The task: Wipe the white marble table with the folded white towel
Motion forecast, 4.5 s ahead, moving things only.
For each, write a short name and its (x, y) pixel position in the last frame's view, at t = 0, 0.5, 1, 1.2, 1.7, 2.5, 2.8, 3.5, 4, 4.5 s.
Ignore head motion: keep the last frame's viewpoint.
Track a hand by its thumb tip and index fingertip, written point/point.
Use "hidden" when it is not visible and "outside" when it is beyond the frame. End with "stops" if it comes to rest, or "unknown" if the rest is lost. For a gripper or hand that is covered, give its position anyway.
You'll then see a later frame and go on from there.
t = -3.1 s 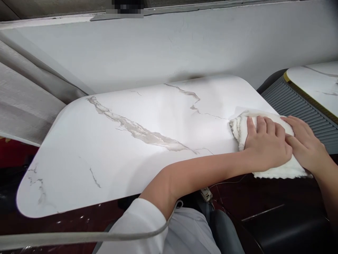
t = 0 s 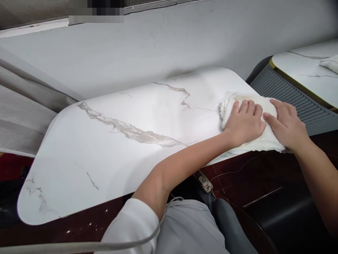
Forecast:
folded white towel: (256, 124) (242, 129) (213, 104) (206, 93) (200, 82) (193, 97) (203, 118) (193, 157) (181, 128) (172, 98)
left hand: (260, 116)/(256, 106) (245, 123)/(241, 111) (212, 97)/(211, 89) (206, 86)/(205, 80) (205, 73)/(201, 68) (193, 90)/(191, 82) (204, 110)/(200, 100) (197, 156)/(195, 136) (179, 122)/(178, 110) (169, 92)/(171, 86)
right hand: (263, 114)/(269, 101) (247, 118)/(253, 107) (215, 91)/(216, 83) (208, 82)/(210, 74) (201, 70)/(204, 65) (195, 85)/(197, 77) (206, 105)/(209, 94) (198, 147)/(202, 126) (180, 114)/(185, 103) (172, 87)/(176, 81)

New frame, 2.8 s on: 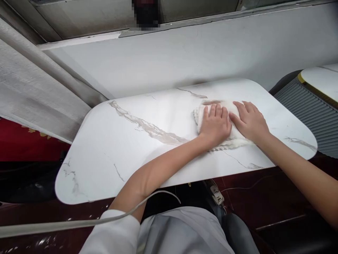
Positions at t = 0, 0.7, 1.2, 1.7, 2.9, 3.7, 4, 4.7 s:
folded white towel: (224, 126) (214, 164) (201, 133) (193, 104) (178, 104) (180, 170) (169, 171) (154, 113)
left hand: (228, 118)/(223, 108) (220, 163)/(218, 143) (201, 127)/(201, 116) (192, 98)/(193, 92) (175, 100)/(176, 93) (184, 168)/(184, 148) (169, 167)/(172, 148) (150, 104)/(154, 99)
right hand: (230, 113)/(232, 103) (221, 154)/(225, 134) (203, 120)/(207, 110) (195, 93)/(199, 88) (178, 96)/(182, 89) (186, 160)/(192, 140) (173, 159)/(179, 140) (156, 102)/(162, 94)

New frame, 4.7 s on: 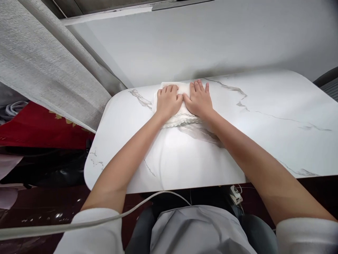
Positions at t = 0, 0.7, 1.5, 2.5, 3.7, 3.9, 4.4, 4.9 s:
folded white towel: (178, 104) (168, 92) (161, 118) (135, 162) (139, 97) (136, 97) (128, 99) (124, 110)
left hand: (177, 94)/(179, 89) (165, 81)/(167, 78) (157, 108)/(159, 100) (126, 152)/(135, 137) (133, 88)/(137, 83) (132, 86)/(135, 83) (120, 89)/(124, 85) (117, 102)/(122, 96)
right hand: (184, 93)/(188, 83) (172, 80)/(175, 79) (161, 110)/(168, 97) (127, 165)/(127, 144) (139, 89)/(139, 84) (136, 88)/(137, 84) (124, 93)/(127, 86) (119, 109)/(123, 97)

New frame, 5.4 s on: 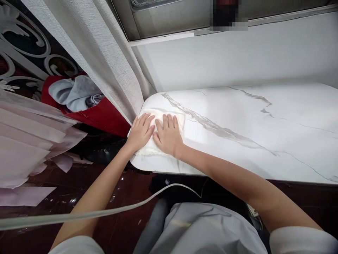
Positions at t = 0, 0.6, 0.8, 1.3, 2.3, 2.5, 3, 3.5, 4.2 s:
folded white towel: (156, 133) (148, 157) (147, 154) (156, 128) (171, 98) (174, 99) (179, 106) (182, 136) (200, 161)
left hand: (152, 125)/(154, 117) (136, 148)/(138, 137) (138, 144)/(141, 134) (151, 120)/(153, 113) (167, 90)/(168, 87) (170, 90)/(171, 87) (176, 100)/(171, 94) (175, 128)/(170, 117) (194, 154)/(185, 137)
right hand: (154, 132)/(157, 120) (138, 161)/(139, 142) (141, 157)/(141, 139) (153, 128)/(153, 116) (171, 92)/(171, 88) (175, 92)/(176, 87) (181, 103)/(181, 96) (181, 136)/(183, 121) (202, 167)/(200, 146)

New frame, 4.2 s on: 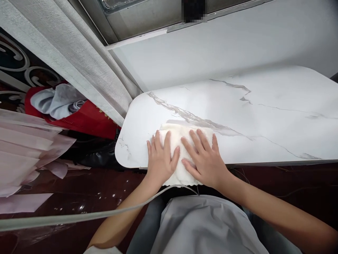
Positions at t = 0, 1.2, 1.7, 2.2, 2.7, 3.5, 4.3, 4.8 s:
folded white towel: (182, 154) (189, 97) (192, 91) (208, 92) (214, 115) (256, 151) (228, 99) (226, 89)
left hand: (177, 147)/(168, 133) (184, 90)/(178, 85) (187, 82)/(182, 79) (202, 84)/(195, 80) (211, 108)/(209, 98) (261, 146)/(250, 125) (226, 89)/(225, 83) (226, 77)/(225, 74)
right hand: (183, 159)/(181, 140) (187, 94)/(186, 87) (192, 85)/(190, 80) (207, 86)/(206, 81) (215, 113)/(212, 103) (259, 146)/(249, 129) (229, 89)/(226, 84) (229, 76)/(226, 74)

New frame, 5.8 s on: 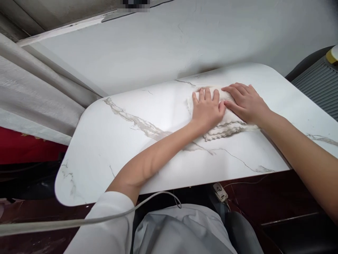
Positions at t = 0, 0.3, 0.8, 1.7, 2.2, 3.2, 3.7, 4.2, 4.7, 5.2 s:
folded white towel: (222, 114) (237, 139) (268, 156) (248, 101) (242, 83) (282, 105) (307, 143) (305, 133) (269, 95) (243, 80)
left hand: (221, 103)/(216, 91) (237, 129)/(230, 112) (274, 149)/(264, 126) (248, 89)/(245, 81) (247, 69)/(247, 66) (286, 93)/(282, 85) (322, 132)/(310, 114) (316, 122)/(306, 108) (274, 84)/(273, 78) (250, 71)/(250, 62)
right hand: (224, 101)/(218, 90) (239, 128)/(231, 112) (276, 149)/(268, 123) (250, 89)/(245, 80) (245, 71)/(243, 64) (288, 93)/(286, 80) (323, 133)/(323, 107) (316, 119)/(307, 98) (275, 83)/(276, 74) (248, 67)/(251, 59)

